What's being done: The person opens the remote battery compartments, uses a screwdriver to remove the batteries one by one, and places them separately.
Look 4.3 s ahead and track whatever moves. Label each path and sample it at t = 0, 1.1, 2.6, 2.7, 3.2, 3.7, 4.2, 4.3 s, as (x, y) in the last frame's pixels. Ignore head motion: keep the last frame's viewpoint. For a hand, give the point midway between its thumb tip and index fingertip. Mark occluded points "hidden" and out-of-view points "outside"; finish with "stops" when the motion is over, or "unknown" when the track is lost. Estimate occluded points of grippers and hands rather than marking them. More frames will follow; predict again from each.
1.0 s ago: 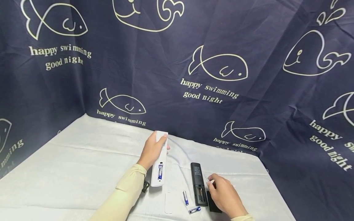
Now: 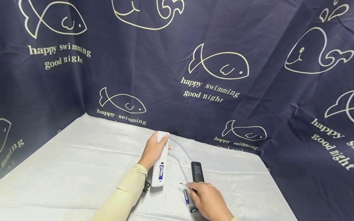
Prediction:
small yellow and black screwdriver: (190, 188) (183, 189) (176, 186) stops
right hand: (190, 190) (183, 191) (177, 188) stops

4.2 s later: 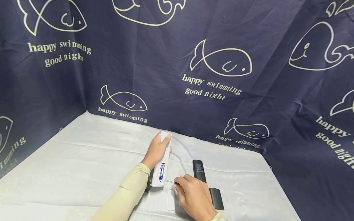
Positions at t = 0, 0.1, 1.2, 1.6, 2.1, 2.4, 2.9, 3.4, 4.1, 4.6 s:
white remote control: (163, 160) (163, 160) (164, 162) (163, 162) (163, 162) (163, 162) (163, 162) (168, 166) stops
blue and silver battery: (163, 173) (162, 172) (168, 176) (166, 176) (166, 175) (166, 174) (164, 175) (167, 179) (165, 177) (167, 176)
blue and silver battery: (161, 173) (161, 172) (161, 174) (160, 175) (160, 175) (159, 174) (159, 176) (163, 179) (163, 178) hidden
left hand: (173, 138) (172, 138) (174, 141) (173, 141) (174, 141) (173, 141) (174, 142) (181, 145) (179, 144) (177, 144)

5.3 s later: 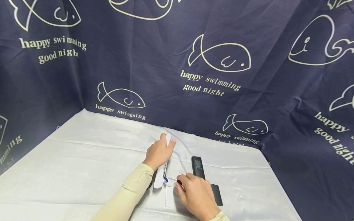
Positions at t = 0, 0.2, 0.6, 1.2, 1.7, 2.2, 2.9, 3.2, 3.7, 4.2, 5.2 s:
blue and silver battery: (165, 176) (164, 176) (159, 201) stops

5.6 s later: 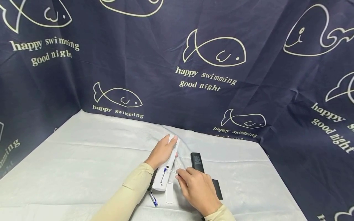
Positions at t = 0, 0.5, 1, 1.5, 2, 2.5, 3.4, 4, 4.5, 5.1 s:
small yellow and black screwdriver: (178, 174) (178, 176) (179, 175) (179, 176) (179, 175) (179, 176) (181, 176) (180, 178) (178, 180) (178, 181)
left hand: (179, 140) (181, 141) (179, 142) (179, 142) (178, 141) (176, 140) (172, 139) stops
right hand: (180, 176) (181, 179) (182, 180) (182, 179) (182, 179) (182, 178) (183, 179) (183, 181) (181, 184) (181, 185)

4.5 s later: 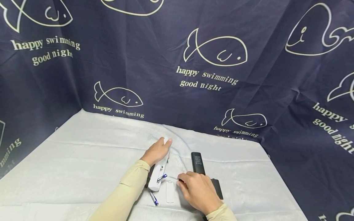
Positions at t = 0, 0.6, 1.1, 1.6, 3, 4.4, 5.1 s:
white remote control: (160, 165) (161, 166) (160, 166) (160, 166) (155, 158) (157, 160) (157, 162)
blue and silver battery: (162, 177) (162, 179) (163, 186) stops
left hand: (172, 142) (172, 140) (172, 140) (172, 140) (164, 135) (163, 139) (163, 140)

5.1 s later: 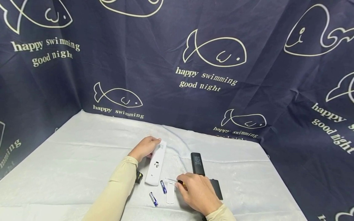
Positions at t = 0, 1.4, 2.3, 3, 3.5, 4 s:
small yellow and black screwdriver: (179, 181) (186, 176) (216, 167) (230, 172) stops
right hand: (181, 184) (188, 180) (218, 170) (231, 175) (234, 178) (232, 178)

